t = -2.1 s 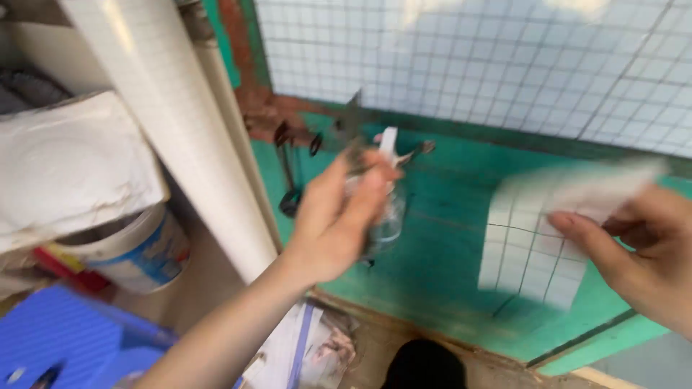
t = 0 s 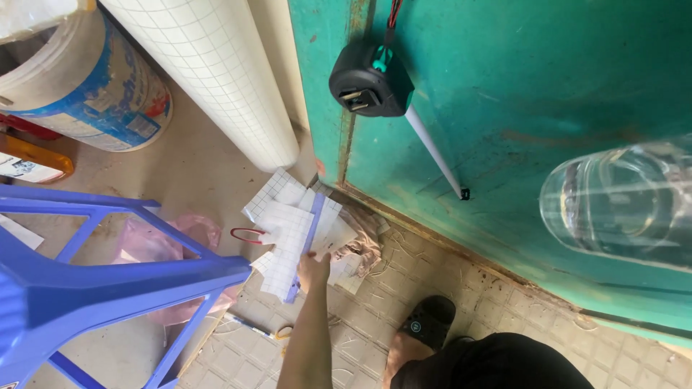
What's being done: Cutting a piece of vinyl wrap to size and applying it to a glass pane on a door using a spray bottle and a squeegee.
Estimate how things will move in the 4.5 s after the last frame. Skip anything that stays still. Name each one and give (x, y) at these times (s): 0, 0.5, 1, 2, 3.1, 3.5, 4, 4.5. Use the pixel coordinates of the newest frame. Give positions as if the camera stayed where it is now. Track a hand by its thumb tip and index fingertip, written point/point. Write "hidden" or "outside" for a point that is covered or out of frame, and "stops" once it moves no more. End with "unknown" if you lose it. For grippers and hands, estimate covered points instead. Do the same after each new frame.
left hand: (332, 256)/(317, 257) (347, 242)/(353, 221) (376, 243)/(384, 239) unknown

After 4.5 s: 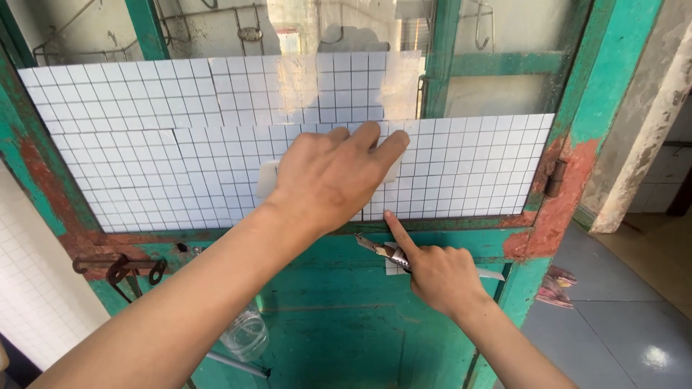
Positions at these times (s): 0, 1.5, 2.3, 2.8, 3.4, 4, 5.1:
white plastic squeegee: (328, 179) (310, 142) (341, 176) (369, 203) (357, 204) (312, 182) (355, 196)
metal utility knife: (389, 252) (371, 248) (373, 251) (418, 264) (424, 261) (436, 254) (436, 248)
small grid vinyl offcut: (397, 263) (385, 263) (383, 266) (423, 269) (425, 268) (431, 266) (435, 264)
left hand: (368, 156)/(392, 149) (305, 137)/(359, 98) (352, 185)/(398, 153) (418, 175)/(432, 173) (417, 179)/(431, 172) (325, 175)/(352, 166) (389, 169)/(419, 158)
right hand: (426, 268)/(389, 217) (409, 263)/(368, 213) (403, 268)/(369, 217) (447, 287)/(432, 227) (453, 281)/(441, 219) (459, 282)/(439, 217) (463, 273)/(426, 220)

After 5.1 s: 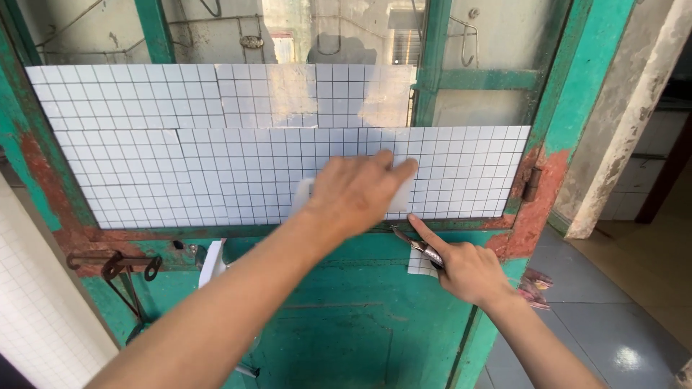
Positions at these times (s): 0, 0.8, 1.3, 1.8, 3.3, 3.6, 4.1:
white plastic squeegee: (351, 197) (352, 206) (347, 203) (279, 145) (287, 154) stops
metal utility knife: (424, 249) (447, 250) (454, 248) (453, 248) (384, 203) stops
small grid vinyl offcut: (423, 263) (443, 267) (456, 270) (461, 272) (371, 228) stops
left hand: (383, 173)/(410, 163) (410, 186)/(422, 177) (397, 185)/(422, 176) (292, 136)/(322, 98) (276, 140)/(281, 110) stops
right hand: (449, 271)/(415, 222) (460, 269)/(437, 220) (464, 264)/(437, 220) (488, 262)/(436, 219) (399, 224)/(370, 182) stops

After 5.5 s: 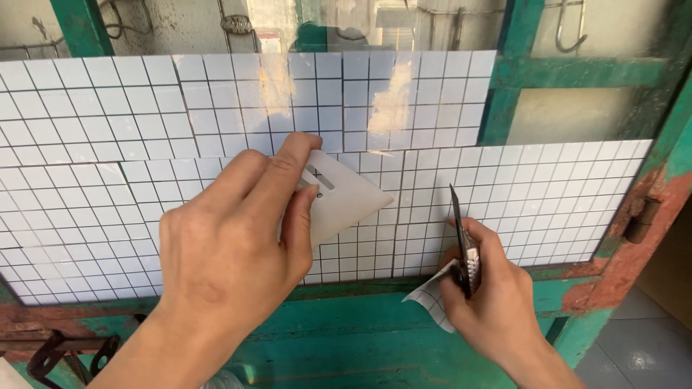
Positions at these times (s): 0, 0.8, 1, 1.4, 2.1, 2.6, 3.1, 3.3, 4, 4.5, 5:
white plastic squeegee: (330, 200) (343, 211) (339, 189) (347, 203) (345, 200) (342, 204) (335, 234) (350, 212) (345, 184) (331, 223) (252, 380)
metal utility knife: (466, 249) (458, 228) (453, 225) (454, 230) (449, 232) (443, 233) (440, 235) (440, 231) (438, 233) stops
small grid vinyl offcut: (435, 297) (417, 274) (420, 277) (424, 283) (419, 279) (413, 280) (413, 282) (414, 280) (412, 276) stops
left hand: (303, 182)/(310, 135) (312, 190)/(326, 134) (321, 156)/(338, 108) (322, 176)/(369, 137) (340, 166)/(365, 126) (323, 179)/(399, 155) (319, 212)/(392, 189) (350, 169)/(401, 150) (325, 144)/(404, 123) (321, 198)/(393, 185) (274, 247)/(316, 227)
right hand: (452, 281)/(457, 224) (414, 232)/(447, 251) (410, 232)/(442, 251) (411, 241)/(445, 257) (413, 244)/(445, 257) (412, 251)/(441, 260) (413, 254)/(445, 258) (415, 254)/(444, 256) (413, 249)/(446, 255) stops

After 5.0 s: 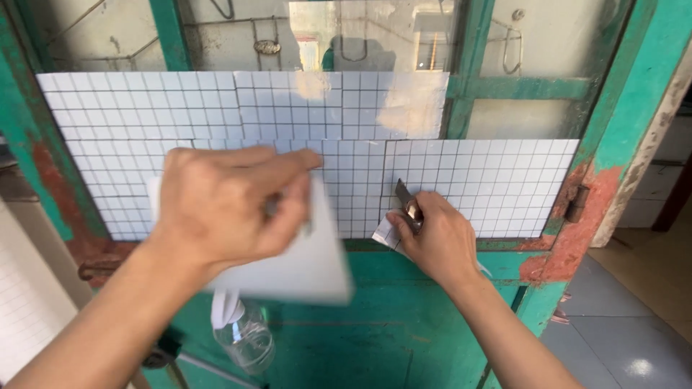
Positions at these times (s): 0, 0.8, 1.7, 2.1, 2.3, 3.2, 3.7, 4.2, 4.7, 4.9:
white plastic squeegee: (279, 246) (215, 369) (276, 322) (297, 308) (293, 313) (267, 357) (261, 356) (260, 335) (238, 253) (234, 256)
metal utility knife: (411, 207) (419, 163) (432, 168) (440, 169) (437, 170) (411, 200) (411, 193) (436, 191) (440, 194) (426, 192)
clear spray bottle with white trigger: (240, 330) (214, 301) (318, 218) (332, 211) (334, 218) (307, 277) (302, 279) (296, 276) (319, 263) (309, 265)
small grid vinyl offcut: (389, 234) (404, 189) (412, 199) (414, 199) (414, 199) (410, 223) (414, 221) (432, 220) (430, 210) (425, 214)
left hand: (294, 174)/(318, 174) (236, 301)/(218, 270) (331, 228)/(333, 215) (351, 219)/(338, 223) (353, 229)/(341, 230) (325, 283)/(322, 272) (319, 290)/(313, 277) (310, 284)/(311, 272) (331, 271)/(334, 251) (328, 279)/(332, 257)
right hand: (393, 215)/(419, 223) (409, 172)/(407, 143) (419, 180)/(435, 182) (419, 177)/(436, 180) (420, 177)/(433, 180) (408, 209)/(396, 160) (403, 210)/(401, 146) (422, 205)/(429, 141) (426, 206)/(437, 148) (416, 207)/(430, 146)

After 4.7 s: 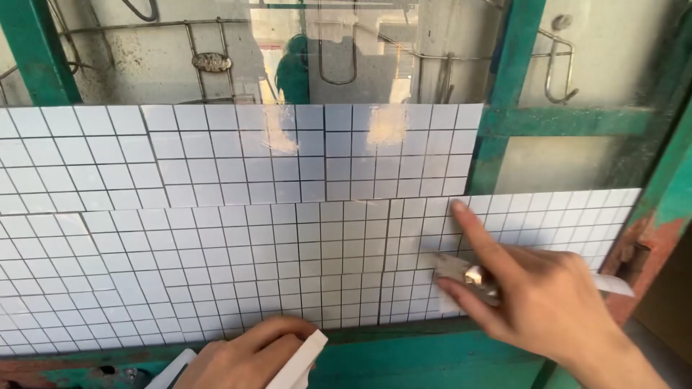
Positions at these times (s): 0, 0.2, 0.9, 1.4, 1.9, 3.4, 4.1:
white plastic squeegee: (173, 373) (166, 379) outside outside (491, 301) outside (412, 289)
metal utility knife: (467, 273) (447, 269) (425, 300) outside (670, 317) (583, 299) (458, 234)
clear spray bottle with white trigger: (297, 365) (284, 367) outside hidden hidden outside outside
small grid vinyl offcut: (454, 297) (448, 302) (598, 320) outside (653, 388) (601, 385) hidden
left hand: (315, 383)/(317, 343) outside/(315, 349) outside/(308, 371) outside outside outside outside
right hand: (445, 286)/(459, 208) (431, 286)/(450, 205) (417, 314)/(416, 237) outside (594, 302)/(575, 317) (526, 339)/(509, 328) (439, 248)/(445, 256)

